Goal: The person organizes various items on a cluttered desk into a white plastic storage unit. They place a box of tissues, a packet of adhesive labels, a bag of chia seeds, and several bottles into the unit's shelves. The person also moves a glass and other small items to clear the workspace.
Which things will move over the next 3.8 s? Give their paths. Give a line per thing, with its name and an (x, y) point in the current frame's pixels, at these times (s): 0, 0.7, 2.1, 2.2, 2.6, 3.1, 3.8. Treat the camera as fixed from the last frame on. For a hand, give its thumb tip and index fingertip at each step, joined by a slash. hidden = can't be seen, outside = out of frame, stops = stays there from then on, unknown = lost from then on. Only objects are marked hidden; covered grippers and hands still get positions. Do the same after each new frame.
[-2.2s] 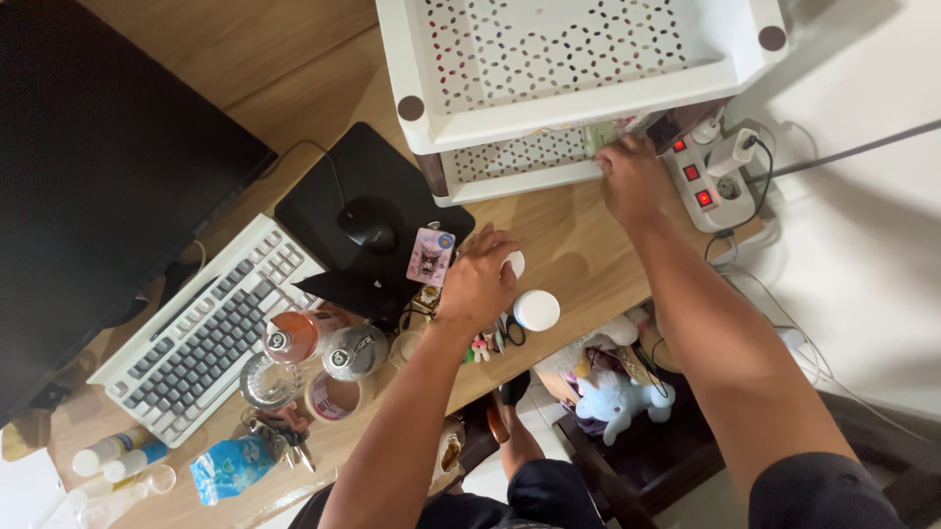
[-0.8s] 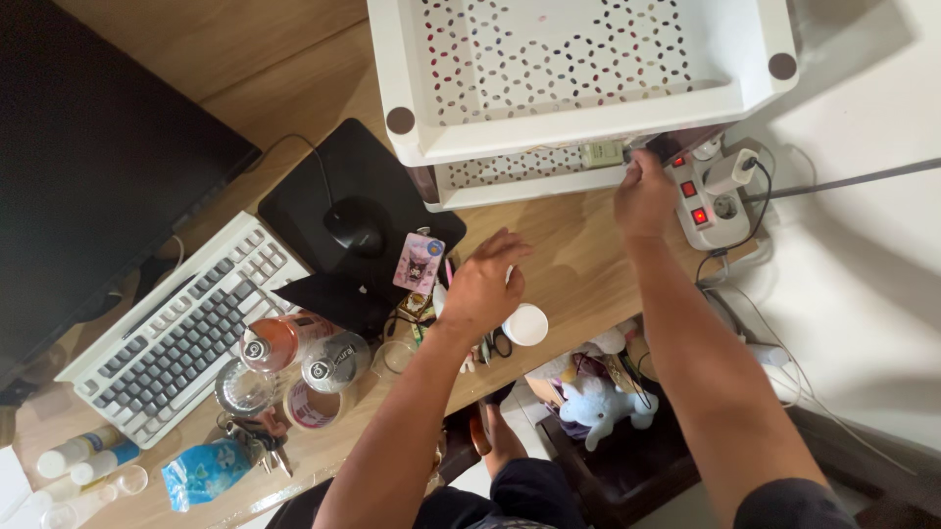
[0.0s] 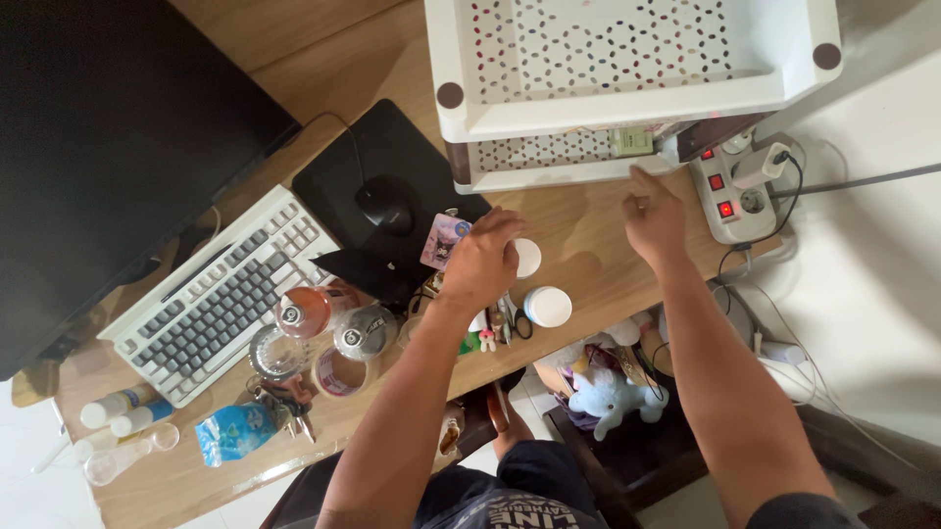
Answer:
white-lidded jar with blue label: (545, 307) (545, 307) (540, 303) (542, 303) (568, 285) (616, 163) (548, 92)
small white-lidded jar: (523, 259) (523, 259) (523, 259) (523, 259) (528, 242) (551, 157) (501, 95)
left hand: (508, 247)/(523, 229) (453, 349)/(465, 319) (508, 289)/(498, 232) (513, 283)/(504, 227) (538, 266)/(521, 215) (561, 180)/(546, 125) (515, 106)/(498, 86)
right hand: (630, 199)/(634, 170) (515, 337)/(534, 301) (518, 322)/(557, 277) (522, 321)/(558, 279) (550, 302)/(584, 267) (598, 179)/(642, 139) (545, 105)/(564, 79)

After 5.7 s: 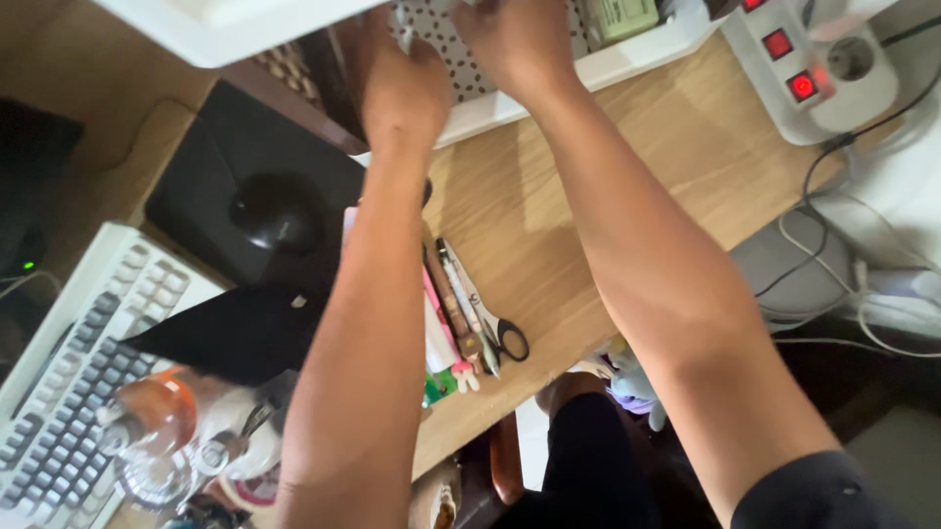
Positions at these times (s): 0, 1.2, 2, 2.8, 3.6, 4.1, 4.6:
red-brown pump bottle: (153, 411) (153, 411) (153, 411) (182, 414) (104, 476) outside hidden
clear pump bottle: (235, 431) (235, 431) (235, 431) (262, 432) (267, 448) (332, 430) outside
left hand: (418, 43)/outside outside outside/(353, 516) (151, 504)/(26, 489) outside outside unknown
right hand: (461, 2)/outside (383, 465)/(391, 433) (368, 317)/(373, 297) outside/(167, 473) outside outside unknown

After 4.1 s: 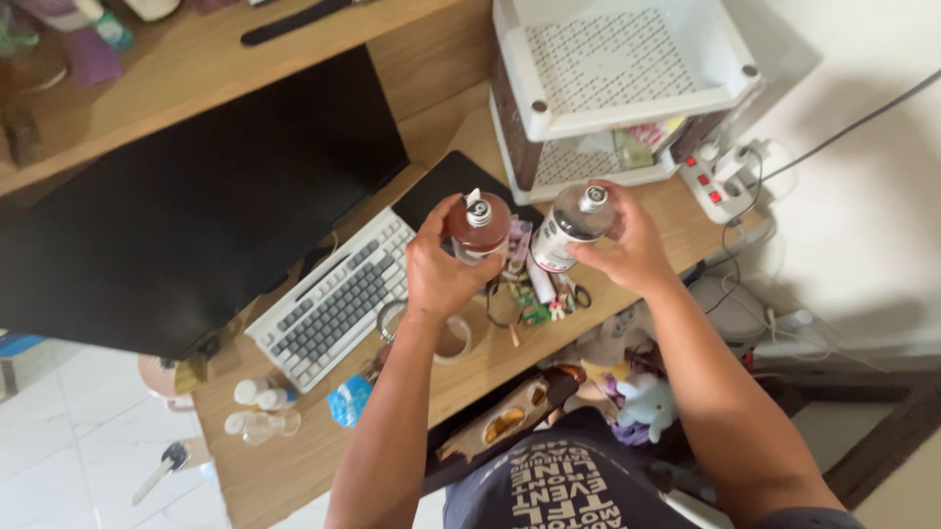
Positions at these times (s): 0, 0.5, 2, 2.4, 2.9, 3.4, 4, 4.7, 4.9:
red-brown pump bottle: (479, 228) (645, 34) outside outside outside stops
clear pump bottle: (573, 225) (708, 59) outside outside stops
clear drinking glass: (394, 320) (394, 320) (394, 320) (394, 320) (394, 320) (394, 320) (394, 320) (394, 320) (413, 302)
left hand: (499, 250)/(459, 198) (670, 58)/outside (660, 1)/outside outside outside (642, 21)/outside (602, 145)/(598, 121) (421, 282)/(411, 261) (423, 306)/(398, 278)
right hand: (573, 249)/(591, 185) (707, 66)/(746, 5) outside outside outside outside (605, 142)/(602, 123) (494, 253)/(494, 226) (490, 256)/(494, 232)

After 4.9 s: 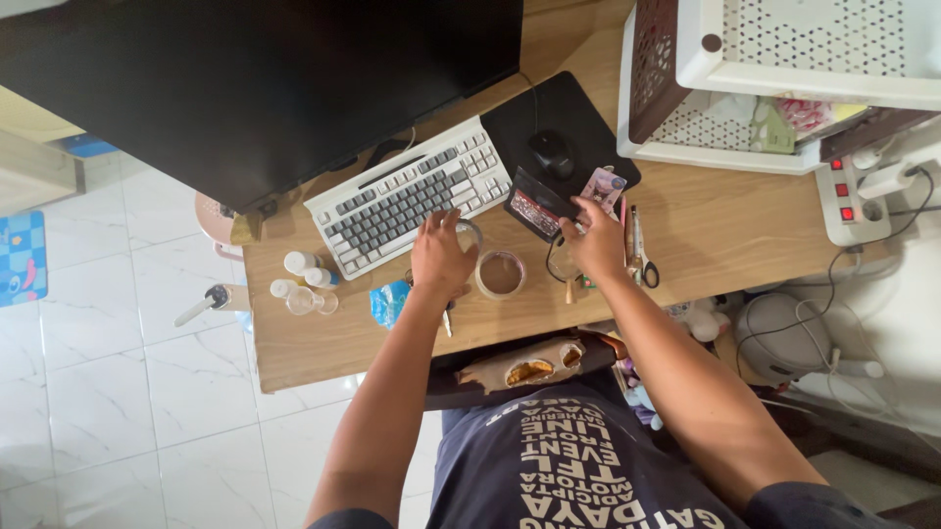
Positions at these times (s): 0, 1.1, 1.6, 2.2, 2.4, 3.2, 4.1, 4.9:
clear drinking glass: (465, 238) (585, 214) (883, 76) outside outside outside hidden hidden
left hand: (474, 248)/(458, 210) (589, 257)/(583, 150) (832, 142)/(838, 52) (837, 109)/(835, 63) (831, 109)/(831, 66) (829, 109)/(831, 74) (587, 203)/(592, 183) (477, 288)/(467, 271)
right hand: (561, 220)/(575, 195) (554, 268)/(608, 168) (827, 111)/outside (903, 19)/outside (901, 17)/outside (928, 11)/outside (616, 222)/(621, 205) (479, 307)/(501, 244)

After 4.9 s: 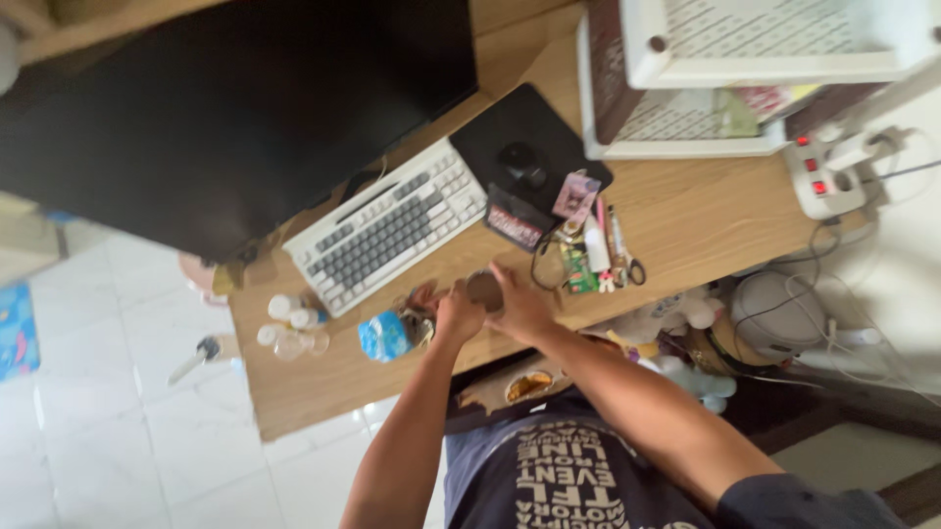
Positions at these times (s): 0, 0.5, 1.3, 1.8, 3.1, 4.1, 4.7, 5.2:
roll of clear tape: (484, 292) (582, 282) outside outside outside outside outside outside
left hand: (476, 303)/(463, 287) (552, 283)/(544, 273) (815, 72)/(805, 46) (833, 31)/(809, 11) outside outside outside outside
right hand: (481, 323)/(493, 259) (572, 327)/(592, 243) (872, 34)/outside (858, 37)/outside outside outside outside outside

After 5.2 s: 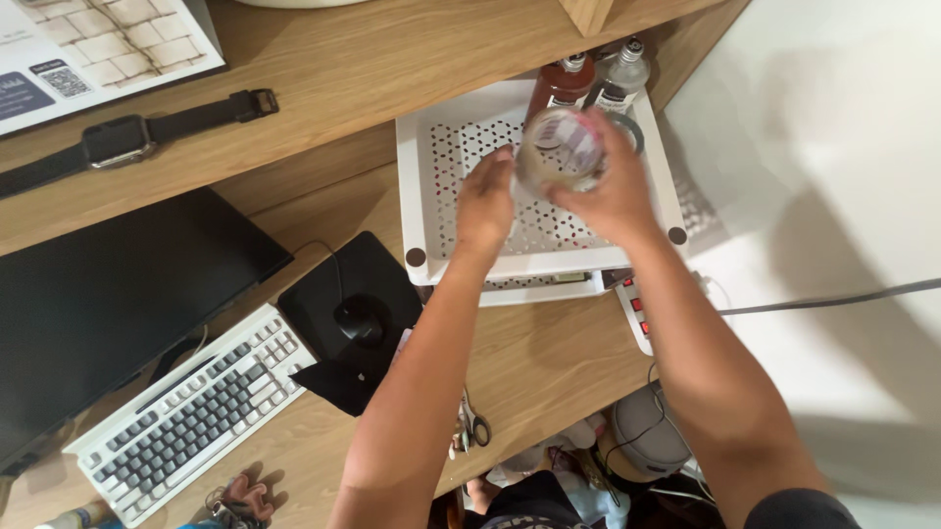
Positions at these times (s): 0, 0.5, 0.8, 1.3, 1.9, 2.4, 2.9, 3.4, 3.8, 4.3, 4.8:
roll of clear tape: (562, 151) (484, 148) (457, 134) (455, 130) (450, 106) (450, 106) (450, 106) (450, 106) hidden hidden hidden
left hand: (504, 156)/(507, 146) (467, 200)/(453, 181) (469, 201)/(446, 182) (469, 206)/(449, 181) (465, 331)/(469, 301) (295, 413)/(297, 390) (106, 517)/(97, 497) outside outside outside outside
right hand: (545, 190)/(593, 110) (468, 180)/(500, 119) (446, 166)/(480, 99) (438, 169)/(490, 91) (474, 308)/(471, 285) (354, 398)/(352, 372) (231, 493)/(227, 468) outside outside outside outside

